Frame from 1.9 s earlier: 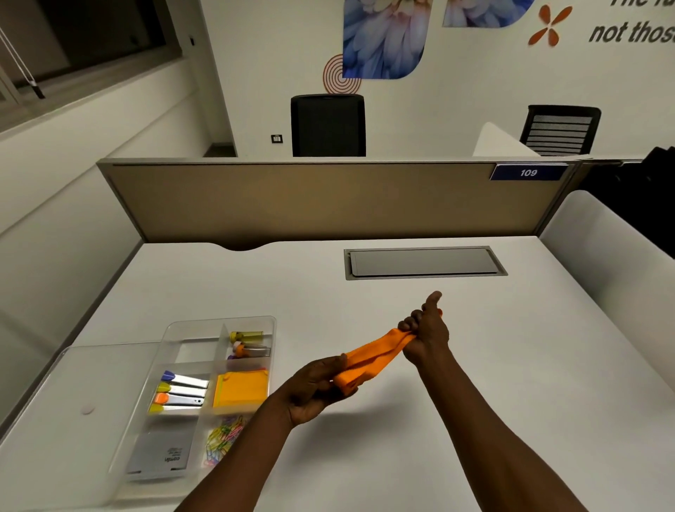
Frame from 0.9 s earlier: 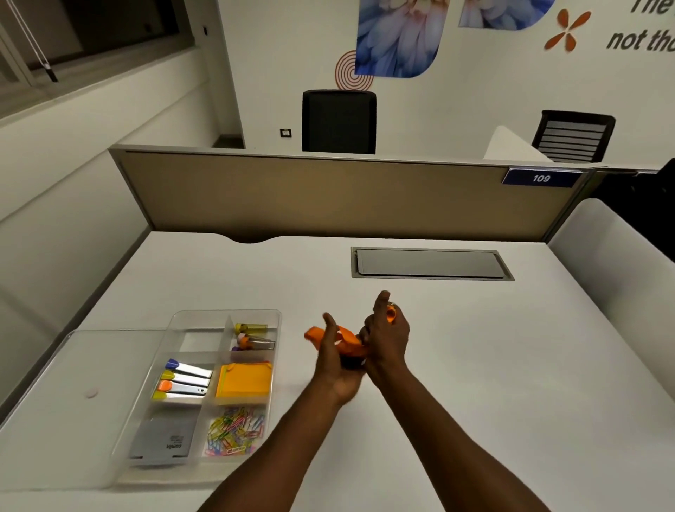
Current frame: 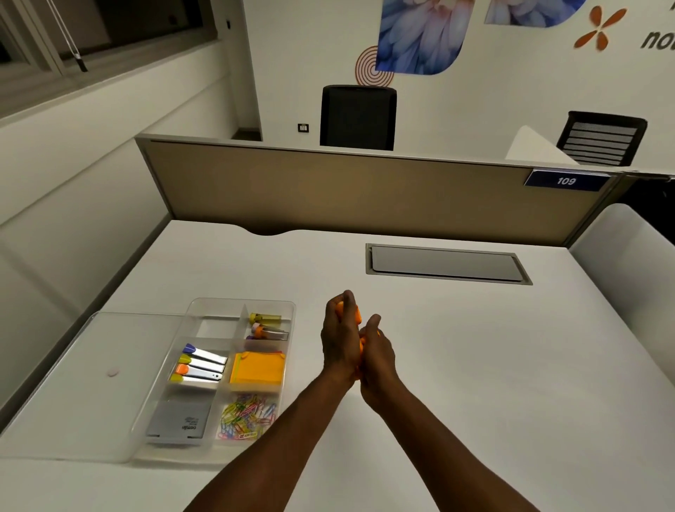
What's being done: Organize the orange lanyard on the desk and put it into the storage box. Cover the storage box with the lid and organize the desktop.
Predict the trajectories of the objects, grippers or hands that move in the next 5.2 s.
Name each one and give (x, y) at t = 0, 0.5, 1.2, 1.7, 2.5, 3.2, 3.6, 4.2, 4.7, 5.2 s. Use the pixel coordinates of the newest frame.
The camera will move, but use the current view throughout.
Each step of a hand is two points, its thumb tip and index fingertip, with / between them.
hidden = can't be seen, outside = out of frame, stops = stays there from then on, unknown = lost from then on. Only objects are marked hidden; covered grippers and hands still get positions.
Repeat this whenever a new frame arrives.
orange lanyard: (358, 325) (336, 338) (258, 327) (199, 314) (200, 324) (214, 327) stops
clear plastic lid: (103, 380) (103, 380) (103, 380) (103, 380) (103, 380) (103, 380) (110, 381) (90, 351) (149, 305) (150, 324)
left hand: (350, 298)/(355, 300) (335, 335)/(331, 320) (200, 318)/(207, 311) (161, 329)/(167, 321) (190, 349)/(174, 324) (89, 395)/(46, 384) (79, 412)/(16, 415) (43, 363)/(6, 354) (117, 340)/(134, 319) (136, 380)/(121, 369)
right hand: (369, 314)/(348, 329) (339, 328)/(313, 338) (254, 293)/(248, 311) (185, 315)/(200, 308) (193, 326)/(203, 325) (124, 432)/(129, 392) (122, 456)/(131, 416) (61, 416)/(107, 390) (118, 339)/(142, 322) (132, 368)/(135, 355)

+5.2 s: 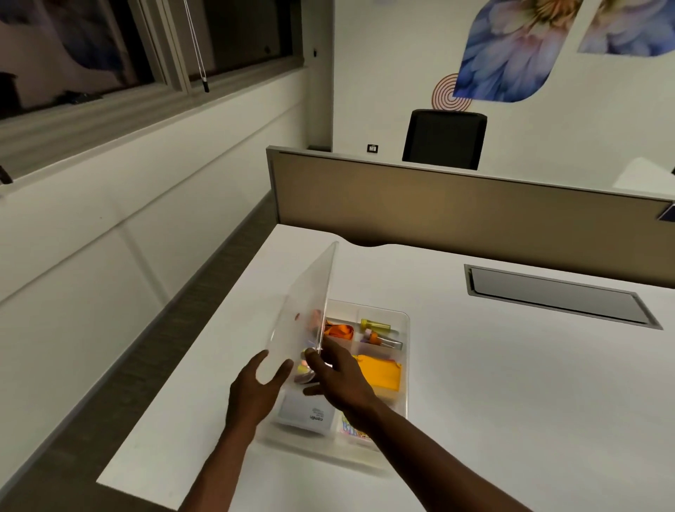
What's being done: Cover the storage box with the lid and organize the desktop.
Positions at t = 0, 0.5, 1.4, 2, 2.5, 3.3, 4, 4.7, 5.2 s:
clear plastic lid: (301, 315) (246, 338) (323, 359) (354, 350) (351, 348) (349, 346) (350, 350) stops
left hand: (289, 364)/(268, 352) (257, 408)/(227, 383) (258, 449)/(244, 398) (291, 432)/(277, 380) (290, 430)/(276, 382) (287, 429)/(276, 388) (290, 429)/(278, 368) (290, 419)/(284, 355) (295, 393)/(278, 382)
right hand: (305, 351)/(302, 340) (300, 407)/(294, 379) (346, 472)/(391, 412) (379, 459)/(417, 402) (377, 451)/(413, 397) (380, 444)/(418, 390) (380, 441)/(416, 389) stops

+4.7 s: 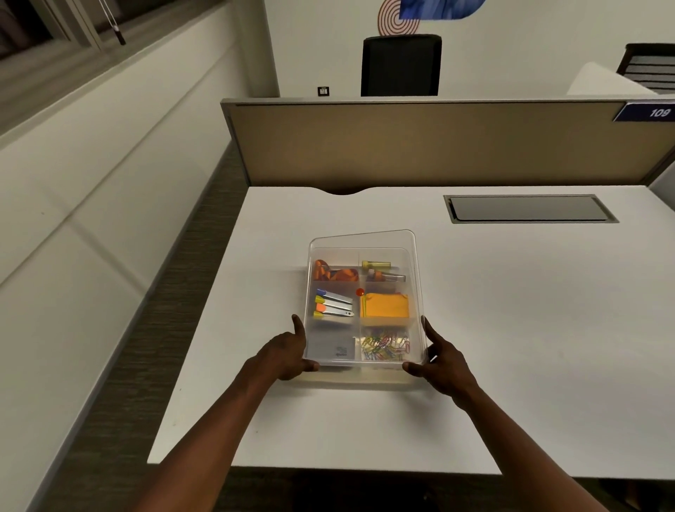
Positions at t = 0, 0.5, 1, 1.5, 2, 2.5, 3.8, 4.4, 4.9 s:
left hand: (318, 365)/(298, 311) (317, 342)/(297, 337) (298, 335)/(298, 316) (311, 341)/(303, 307) (342, 320)/(327, 289) (350, 326)/(331, 291) (333, 289)/(327, 275) (336, 267)/(322, 257) (336, 267)/(334, 246)
right hand: (404, 363)/(425, 317) (403, 363)/(424, 316) (401, 365)/(426, 317) (401, 365)/(429, 313) (401, 368)/(419, 303) (401, 367)/(418, 305) (414, 280)/(409, 305) (405, 267)/(412, 276) (403, 269)/(416, 271)

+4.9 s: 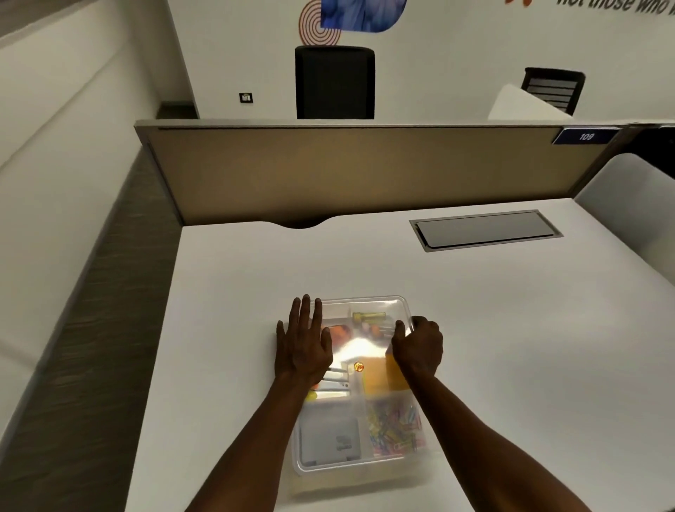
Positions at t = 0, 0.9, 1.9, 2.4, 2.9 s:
left hand: (324, 332)/(316, 304) (340, 325)/(324, 296) (337, 324)/(322, 294) (340, 323)/(330, 292) (341, 322)/(335, 293)
right hand: (400, 322)/(412, 320) (403, 290)/(403, 298) (393, 283)/(400, 291) (389, 280)/(397, 293) (352, 300)/(351, 281)

